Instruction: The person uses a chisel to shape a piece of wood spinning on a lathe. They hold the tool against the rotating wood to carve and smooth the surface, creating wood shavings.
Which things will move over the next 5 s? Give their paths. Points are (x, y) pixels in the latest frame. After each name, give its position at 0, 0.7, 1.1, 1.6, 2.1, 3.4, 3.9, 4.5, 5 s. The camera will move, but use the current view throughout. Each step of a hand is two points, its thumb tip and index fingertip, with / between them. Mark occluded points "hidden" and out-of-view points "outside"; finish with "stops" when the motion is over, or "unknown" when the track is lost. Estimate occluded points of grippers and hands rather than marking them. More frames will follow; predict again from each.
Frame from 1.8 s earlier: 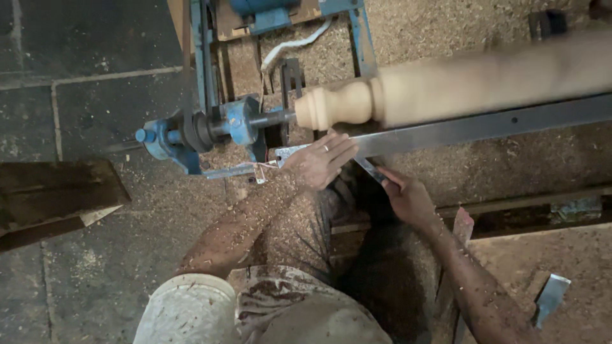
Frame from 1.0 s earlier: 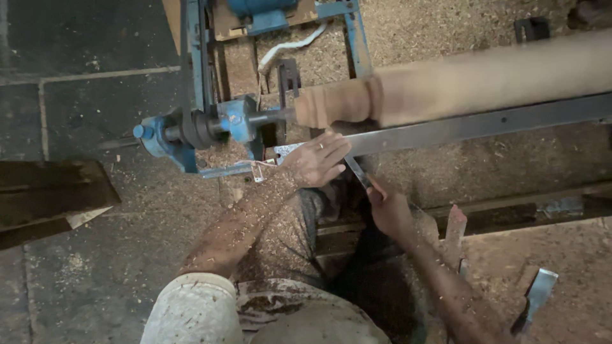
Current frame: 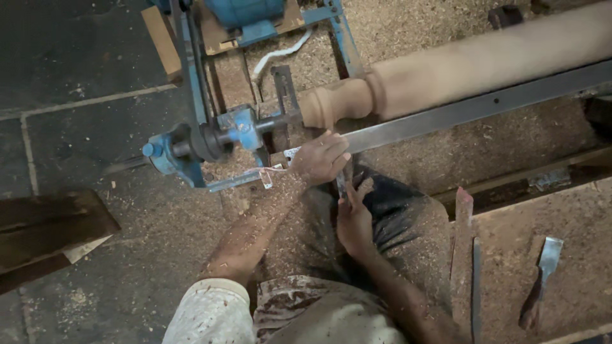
narrow steel turning chisel: (341, 183) (342, 191) (365, 176) (357, 184) (343, 188) (338, 186) (346, 184) (356, 177) (360, 177)
left hand: (347, 158)/(343, 151) (343, 172)/(345, 155) (338, 177)/(348, 148) (343, 170)/(345, 151) (339, 167)/(338, 156) (344, 166)/(345, 149) (342, 171)/(344, 145) stops
right hand: (343, 199)/(348, 181) (338, 203)/(337, 195) (373, 182)/(365, 168) (360, 189)/(353, 173) (345, 192)/(344, 175) (337, 196)/(337, 182) (349, 194)/(347, 181) (361, 187)/(354, 175) (364, 185)/(358, 170)

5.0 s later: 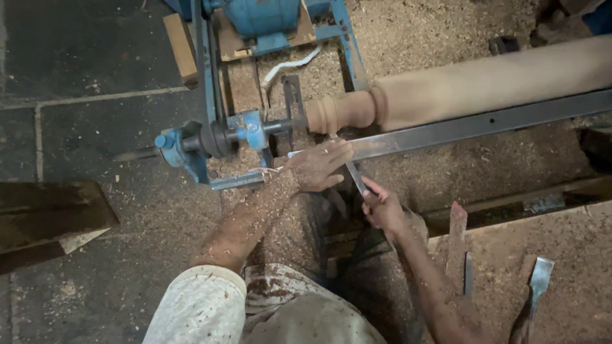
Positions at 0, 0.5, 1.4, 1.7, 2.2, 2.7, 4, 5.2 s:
narrow steel turning chisel: (361, 185) (347, 189) (328, 192) (324, 192) (354, 187) (368, 180) (372, 168) (363, 176)
left hand: (340, 178)/(349, 150) (342, 171)/(345, 149) (337, 165)/(339, 144) (338, 163)/(339, 144) (343, 178)/(346, 150) (341, 180)/(352, 151) (343, 180)/(354, 150) (350, 178)/(350, 151)
right hand: (364, 193)/(359, 178) (349, 193)/(344, 180) (325, 197)/(329, 182) (320, 197)/(327, 183) (357, 192)/(352, 181) (374, 188)/(366, 177) (379, 173)/(372, 168) (368, 184)/(363, 167)

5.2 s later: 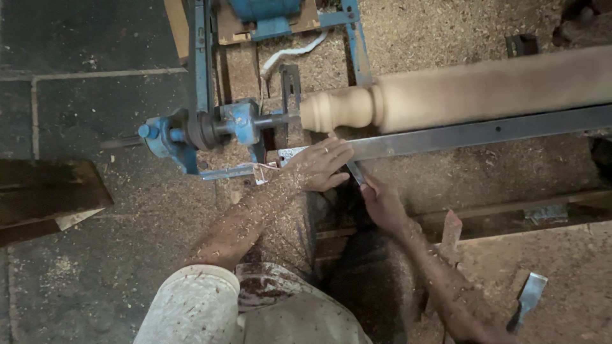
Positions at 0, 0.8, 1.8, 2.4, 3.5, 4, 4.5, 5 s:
narrow steel turning chisel: (361, 179) (345, 188) (316, 192) (299, 192) (366, 180) stops
left hand: (346, 180)/(349, 151) (347, 178)/(347, 151) (334, 164)/(337, 148) (330, 158)/(331, 151) (343, 174)/(353, 145) (343, 174)/(353, 145) (342, 174)/(352, 145) (341, 178)/(352, 150)
right hand: (365, 187)/(362, 169) (349, 194)/(353, 181) (319, 192)/(317, 182) (299, 193)/(304, 177) (366, 185)/(364, 174) stops

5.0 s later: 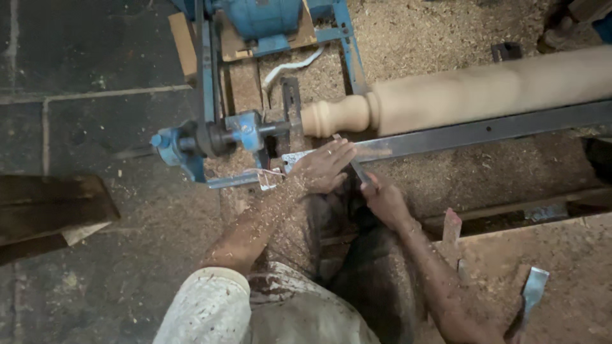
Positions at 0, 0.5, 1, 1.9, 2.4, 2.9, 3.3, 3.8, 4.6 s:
narrow steel turning chisel: (364, 179) (328, 191) (322, 188) (478, 247) (522, 288) (482, 303) (488, 290) stops
long dark flat chisel: (462, 271) (462, 271) (462, 271) (462, 271) (462, 271) (462, 271) (517, 324) (511, 300) (359, 184)
left hand: (343, 178)/(352, 151) (322, 165)/(338, 147) (322, 166)/(334, 147) (339, 122)/(331, 96) (339, 125)/(335, 93) (342, 150)/(332, 121) (378, 185)/(373, 147) (332, 202)/(330, 185) (337, 167)/(351, 151)
right hand: (364, 183)/(363, 172) (328, 189)/(334, 171) (321, 188)/(330, 168) (465, 248)/(486, 228) (487, 315)/(498, 311) (462, 318)/(462, 316) (469, 338)/(482, 338) (461, 307)/(464, 314) (366, 210)/(366, 190)

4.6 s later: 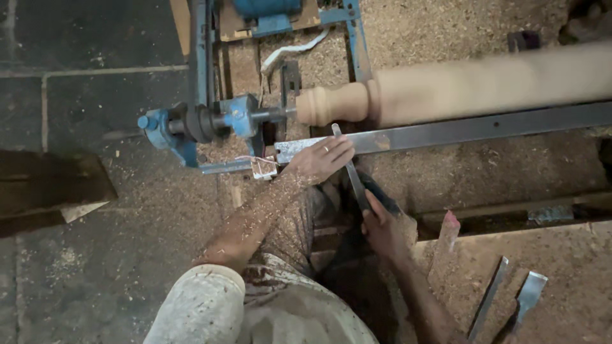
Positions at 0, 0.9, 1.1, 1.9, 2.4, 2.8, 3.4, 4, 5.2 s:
long dark flat chisel: (357, 186) (357, 185) (357, 183) (353, 182) (349, 183) (346, 184) (342, 183) (345, 185) (351, 185)
left hand: (336, 166)/(352, 150) (338, 154)/(348, 143) (335, 159)/(347, 144) (337, 159)/(345, 142) (337, 156)/(347, 142) (337, 158)/(347, 143) (333, 157)/(350, 142) (341, 157)/(361, 144) (346, 156)/(362, 141)
right hand: (364, 212)/(365, 191) (366, 209)/(367, 189) (366, 208)/(366, 188) (361, 207)/(361, 188) (353, 207)/(356, 188) (348, 209)/(351, 190) (340, 210)/(346, 192) (338, 210)/(348, 192) (347, 211)/(353, 193)

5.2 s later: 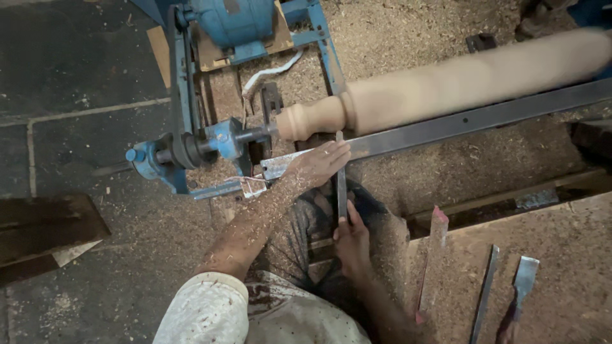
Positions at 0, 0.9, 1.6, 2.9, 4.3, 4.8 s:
long dark flat chisel: (342, 195) (358, 191) (347, 194) (361, 193) (354, 194) (355, 193)
right hand: (340, 220)/(345, 202) (367, 213)/(365, 195) (349, 219)/(350, 202) (370, 215)/(368, 196) (360, 219)/(361, 200) (365, 217)/(364, 197)

